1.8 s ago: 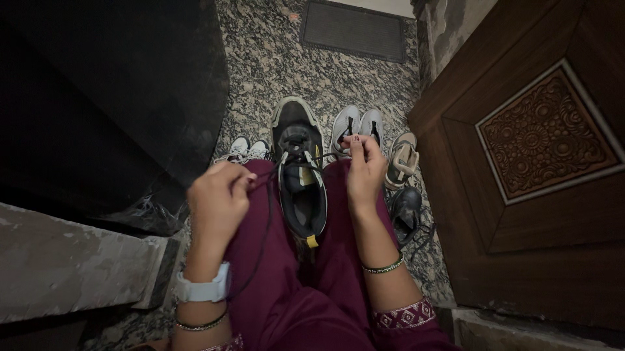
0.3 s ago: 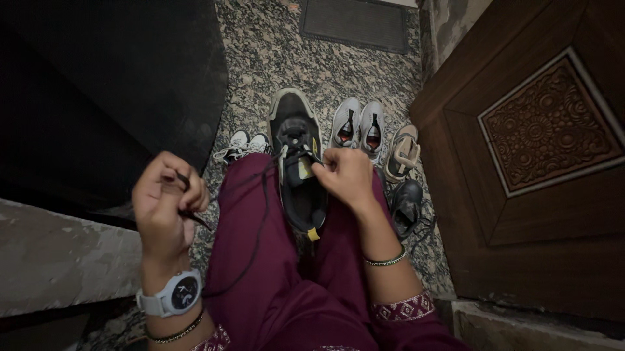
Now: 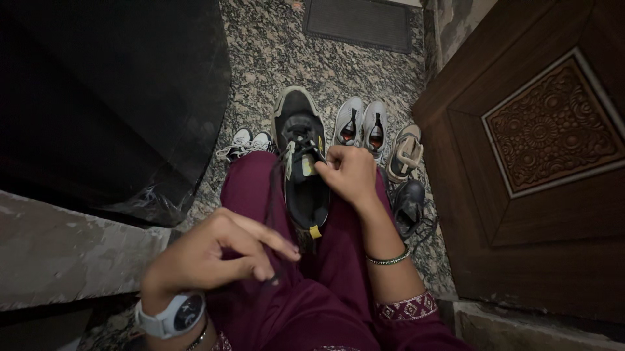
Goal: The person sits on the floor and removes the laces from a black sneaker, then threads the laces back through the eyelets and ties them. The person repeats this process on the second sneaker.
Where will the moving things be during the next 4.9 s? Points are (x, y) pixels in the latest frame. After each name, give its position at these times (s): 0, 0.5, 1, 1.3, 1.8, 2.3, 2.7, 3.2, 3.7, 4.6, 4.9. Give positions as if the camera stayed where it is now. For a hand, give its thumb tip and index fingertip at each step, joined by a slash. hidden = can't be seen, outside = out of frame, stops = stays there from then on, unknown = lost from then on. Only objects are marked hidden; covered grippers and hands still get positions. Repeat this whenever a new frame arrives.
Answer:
black sneaker with yellow heel tab: (302, 162) (303, 162) (302, 162) (303, 163) (300, 147) (301, 162) (300, 160) (304, 160) (305, 159) (308, 164) (308, 164)
black shoelace: (285, 161) (288, 154) (288, 154) (271, 152) (277, 160) (276, 154) (291, 147) (306, 148) (307, 148) (319, 153) (322, 156)
left hand: (262, 261)/(262, 274) (260, 159)/(261, 154) (258, 156)/(262, 160) (133, 153)/(155, 186) (246, 152)/(255, 161) (226, 146)/(230, 149) (296, 157)/(302, 138) (314, 160)/(304, 158) (316, 163)/(305, 159) (268, 147)/(264, 146) (270, 153)/(266, 147)
right hand: (321, 163)/(332, 168) (319, 166)/(333, 171) (320, 166)/(333, 171) (320, 166)/(333, 170) (276, 179)/(278, 165) (321, 148)/(315, 142) (315, 156)/(314, 151) (328, 165)/(330, 158) (332, 166)/(332, 158) (392, 158)/(402, 140) (455, 172)/(469, 160)

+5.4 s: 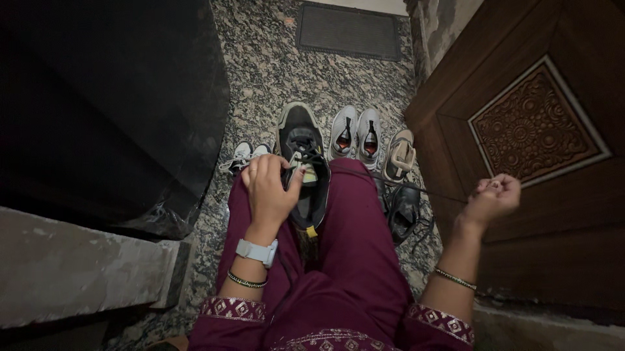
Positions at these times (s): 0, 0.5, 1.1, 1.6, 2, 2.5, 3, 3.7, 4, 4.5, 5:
black sneaker with yellow heel tab: (304, 170) (298, 167) stops
black shoelace: (342, 172) (331, 170) (294, 161) (289, 160) (288, 160) (289, 162) (287, 163) (283, 164) (281, 172) (284, 168) (287, 165)
left hand: (300, 172)/(286, 166) (287, 174)/(281, 172) (273, 176)/(271, 173) (273, 178)/(271, 170) (274, 179)/(272, 172) (274, 178)/(272, 174) (225, 168)/(216, 167) (270, 185)/(265, 175) (259, 186)/(257, 190) (251, 192)/(254, 197) (277, 185)/(274, 180)
right hand: (494, 183)/(494, 179) (468, 170)/(465, 166) (300, 177)/(295, 168) (286, 178)/(288, 172) (287, 178)/(285, 172) (288, 174)/(292, 170) (339, 148)/(336, 148) (313, 181)/(320, 164) (311, 180)/(327, 152) (305, 184)/(317, 160) (312, 176)/(318, 170)

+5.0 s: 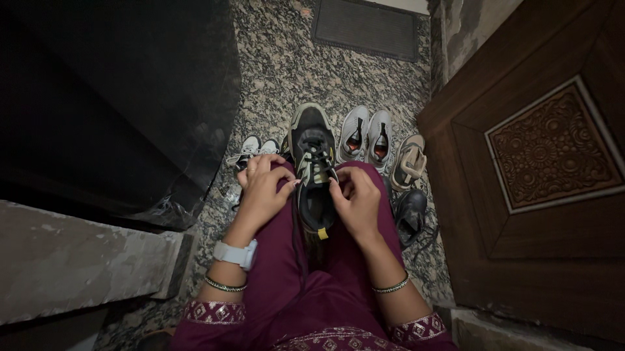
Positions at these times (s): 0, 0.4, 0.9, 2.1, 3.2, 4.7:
black shoelace: (307, 166) (287, 166) (276, 160) (311, 172) (313, 166) (329, 174)
left hand: (295, 185)/(291, 179) (250, 149)/(259, 148) (222, 129)/(241, 141) (311, 193)/(323, 179) (328, 179)/(328, 175) (303, 188)/(296, 168)
right hand: (332, 180)/(340, 175) (332, 180)/(340, 174) (292, 193)/(290, 178) (329, 191)/(334, 180) (342, 178)/(341, 169) (434, 186)/(430, 184)

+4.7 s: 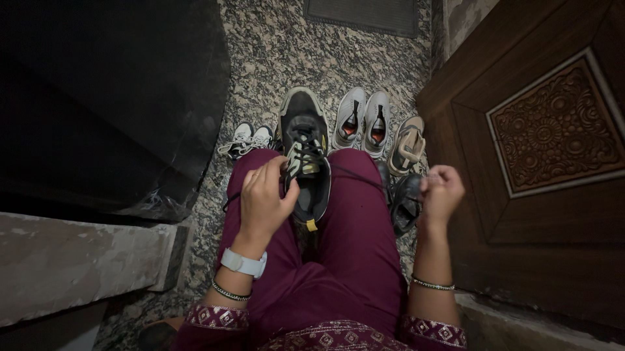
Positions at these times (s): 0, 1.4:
black shoelace: (322, 163) (306, 156)
right hand: (431, 172)/(427, 170) (313, 177)/(315, 161)

